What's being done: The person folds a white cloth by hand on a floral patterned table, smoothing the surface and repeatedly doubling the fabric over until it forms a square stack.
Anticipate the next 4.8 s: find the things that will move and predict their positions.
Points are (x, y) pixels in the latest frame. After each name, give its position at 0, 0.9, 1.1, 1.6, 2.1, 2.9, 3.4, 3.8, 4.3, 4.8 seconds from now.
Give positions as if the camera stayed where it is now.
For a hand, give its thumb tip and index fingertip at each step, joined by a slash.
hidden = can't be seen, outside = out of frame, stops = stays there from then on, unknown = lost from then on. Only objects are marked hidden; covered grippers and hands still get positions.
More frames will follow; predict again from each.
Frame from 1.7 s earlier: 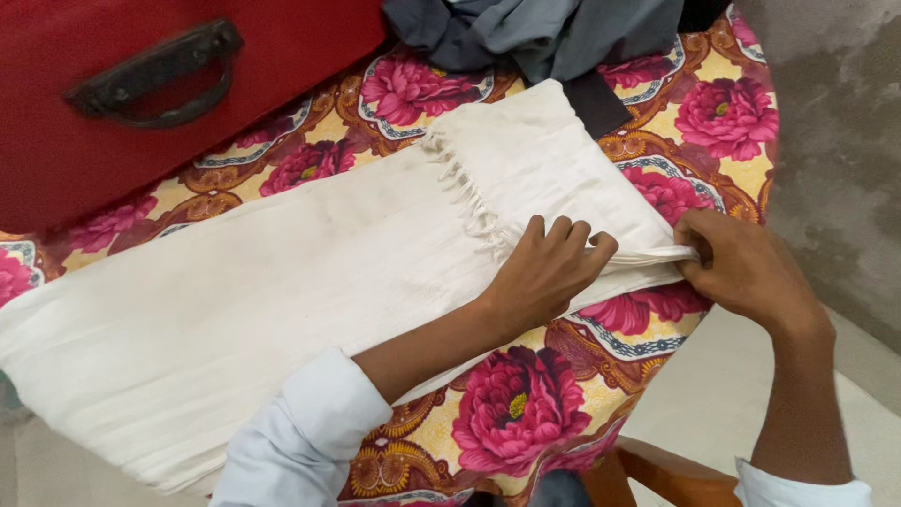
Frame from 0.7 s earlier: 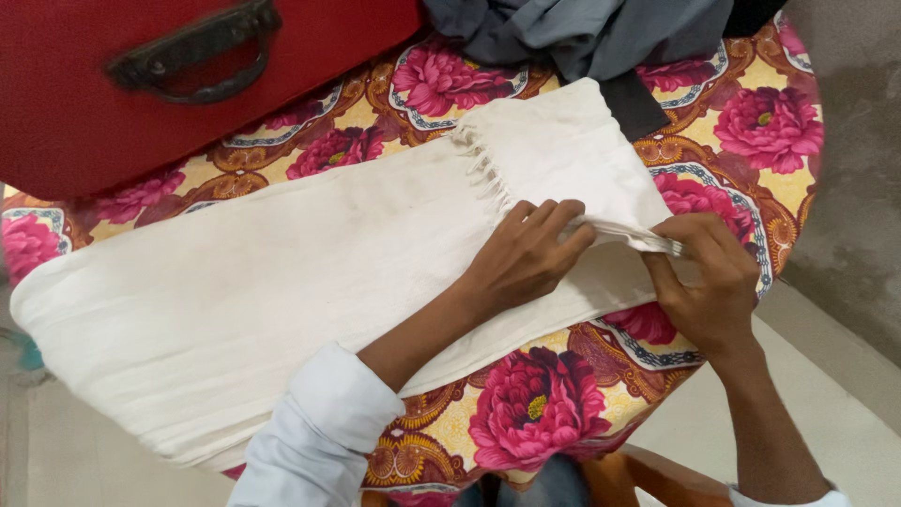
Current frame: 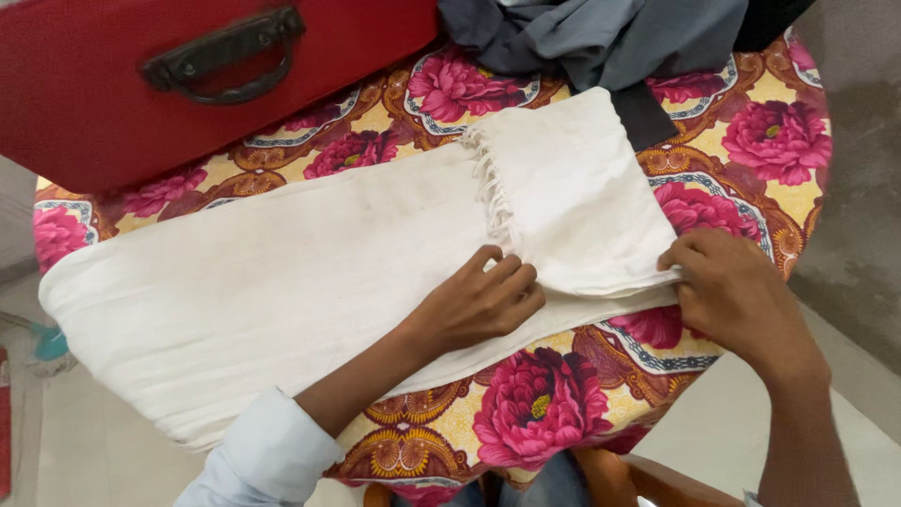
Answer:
white fringed cloth: (373, 261) (378, 264) (367, 263) (381, 260) (415, 275) (400, 271) (379, 276) (410, 267) (380, 263) (407, 270)
left hand: (520, 298)/(522, 293) (526, 339)/(526, 322) (504, 226)/(504, 221) (502, 147)/(499, 135) (485, 104)/(480, 93) (476, 72)/(469, 63) (426, 155)/(425, 142) (522, 112)/(513, 97) (582, 102)/(580, 76) (521, 125)/(519, 89)
right hand: (688, 281)/(667, 263) (700, 307)/(704, 276) (654, 318)/(657, 272) (543, 332)/(529, 309) (550, 313)/(548, 291) (621, 278)/(622, 270) (494, 364)/(490, 334) (652, 268)/(649, 242) (672, 294)/(676, 267) (661, 283)/(668, 254)

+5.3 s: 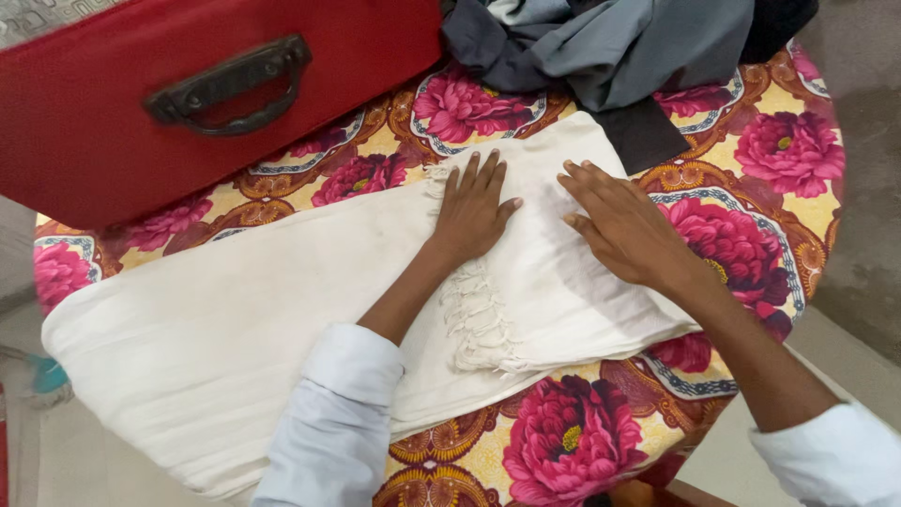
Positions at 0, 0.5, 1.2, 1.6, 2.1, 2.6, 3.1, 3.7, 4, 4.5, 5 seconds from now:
white fringed cloth: (373, 296) (368, 293) (366, 286) (363, 290) (370, 300) (364, 302) (370, 299) (374, 300) (378, 297) (381, 272) (399, 283)
left hand: (517, 201)/(500, 161) (481, 182)/(462, 151) (428, 153)/(430, 154) (432, 182)/(429, 167) (507, 213)/(480, 170) (506, 216)/(480, 173) (505, 214)/(480, 173) (507, 213)/(483, 174) (505, 214)/(484, 174) (550, 173)/(548, 153) (585, 118)/(581, 110)
right hand: (570, 219)/(564, 177) (578, 116)/(566, 100) (582, 112)/(578, 110) (569, 123)/(571, 110) (496, 184)/(481, 155) (535, 166)/(525, 135) (587, 128)/(584, 119) (578, 121)/(578, 111) (594, 145)/(605, 142) (598, 161)/(607, 153) (603, 160)/(609, 153)

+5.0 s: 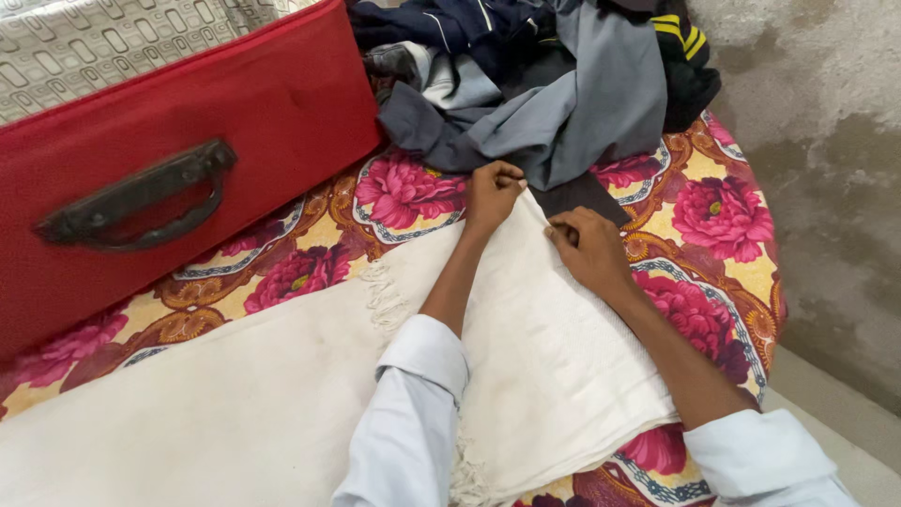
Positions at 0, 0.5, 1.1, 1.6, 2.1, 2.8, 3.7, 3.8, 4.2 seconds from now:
white fringed cloth: (352, 373) (349, 377) (348, 376) (350, 375) (351, 374) (336, 374) (329, 412) (324, 415) (312, 422)
left hand: (525, 184)/(521, 176) (533, 187)/(525, 176) (529, 181)/(511, 170) (519, 178)/(503, 160) (520, 195)/(504, 150) (537, 249)/(520, 206) (520, 362)/(503, 318) (549, 433)/(532, 382) (507, 470)/(527, 448)
right hand: (548, 230)/(552, 221) (546, 229)/(552, 224) (547, 227)/(554, 228) (550, 257)/(547, 230) (556, 254)/(577, 240) (556, 257)/(569, 245) (658, 346)/(645, 325) (680, 406)/(663, 368) (666, 388)/(664, 371)

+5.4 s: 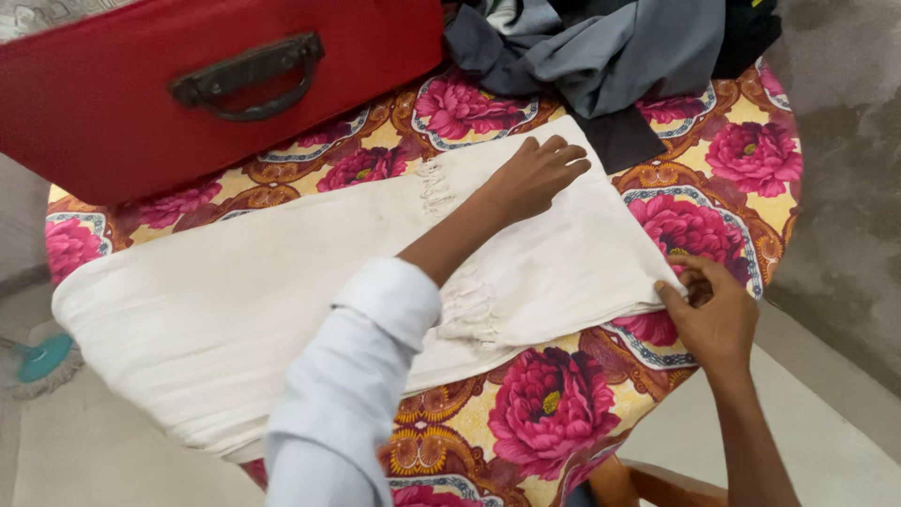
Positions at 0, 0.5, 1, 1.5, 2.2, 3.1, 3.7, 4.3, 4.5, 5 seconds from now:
white fringed cloth: (369, 261) (381, 272) (367, 278) (276, 285) (279, 301) (276, 309) stops
left hand: (546, 183)/(584, 165) (584, 155)/(589, 154) (437, 79)/(454, 64) (246, 130)/(265, 116) (242, 234)/(246, 222) (285, 411)/(277, 393) (235, 431)/(238, 414) (262, 439)/(263, 414) (275, 435)/(272, 399) (247, 430)/(255, 408)
right hand: (658, 287)/(674, 259) (662, 286)/(672, 262) (555, 248)/(562, 227) (295, 351)/(257, 341) (313, 416)/(286, 393) (468, 380)/(465, 360) (470, 384)/(466, 368) (470, 416)/(460, 390) (466, 380)/(456, 350) (469, 394)/(462, 376)

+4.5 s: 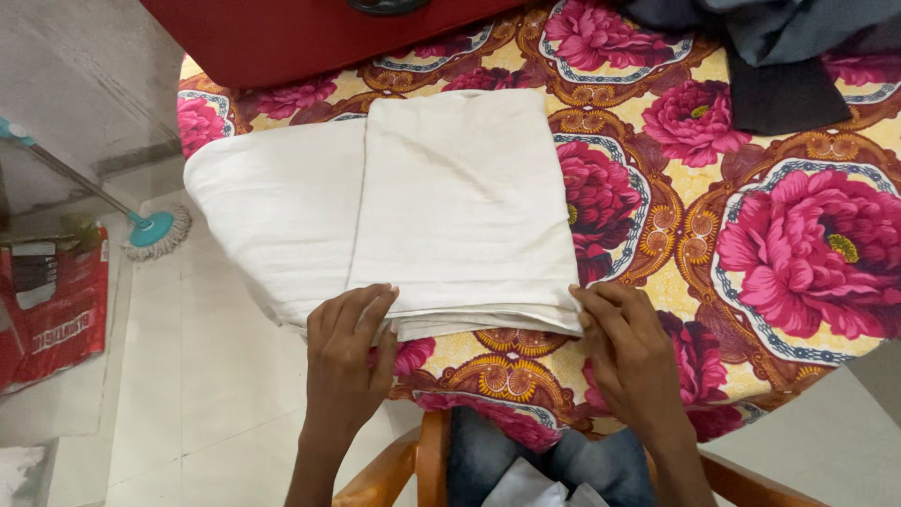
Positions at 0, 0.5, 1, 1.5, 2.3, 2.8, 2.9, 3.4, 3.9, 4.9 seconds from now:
white fringed cloth: (401, 214) (400, 215) (399, 219) (400, 218) (418, 222) stops
left hand: (386, 329)/(389, 295) (358, 319)/(369, 301) (341, 331)/(355, 310) (349, 302)/(355, 295) (359, 80)/(362, 83) (383, 104)/(384, 98) (387, 107)/(385, 97) (376, 99)/(373, 95) (383, 104)/(379, 98) (386, 108)/(378, 102)
right hand: (581, 319)/(577, 287) (578, 333)/(577, 314) (570, 351)/(567, 335) (580, 302)/(583, 290) (538, 91)/(546, 87) (537, 82)/(542, 80) (538, 83)/(542, 82) (538, 71)/(540, 71) (528, 75)/(538, 68) (526, 90)/(534, 73)

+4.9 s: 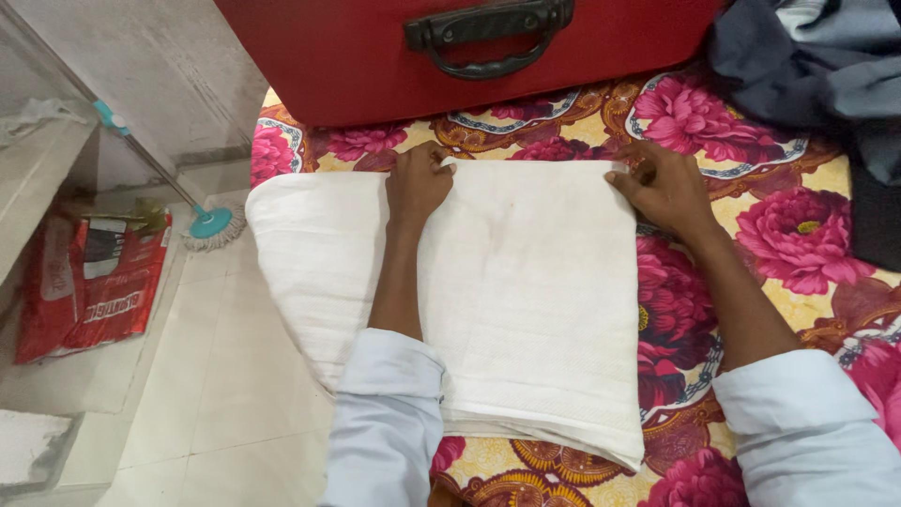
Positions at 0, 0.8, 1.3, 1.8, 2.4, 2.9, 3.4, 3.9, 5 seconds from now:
left hand: (449, 166)/(441, 158) (523, 193)/(525, 184) (556, 199)/(556, 173) (570, 212)/(568, 171) (571, 212)/(570, 173) (571, 213)/(572, 174) (464, 168)/(464, 150) (440, 158)/(438, 152) (451, 151)/(444, 137)
right hand: (610, 174)/(623, 156) (603, 176)/(617, 168) (609, 173)/(616, 160) (613, 166)/(615, 161) (626, 160)/(610, 150) (620, 169)/(619, 154) (620, 172)/(623, 163) (631, 165)/(625, 156) (619, 166)/(625, 152)

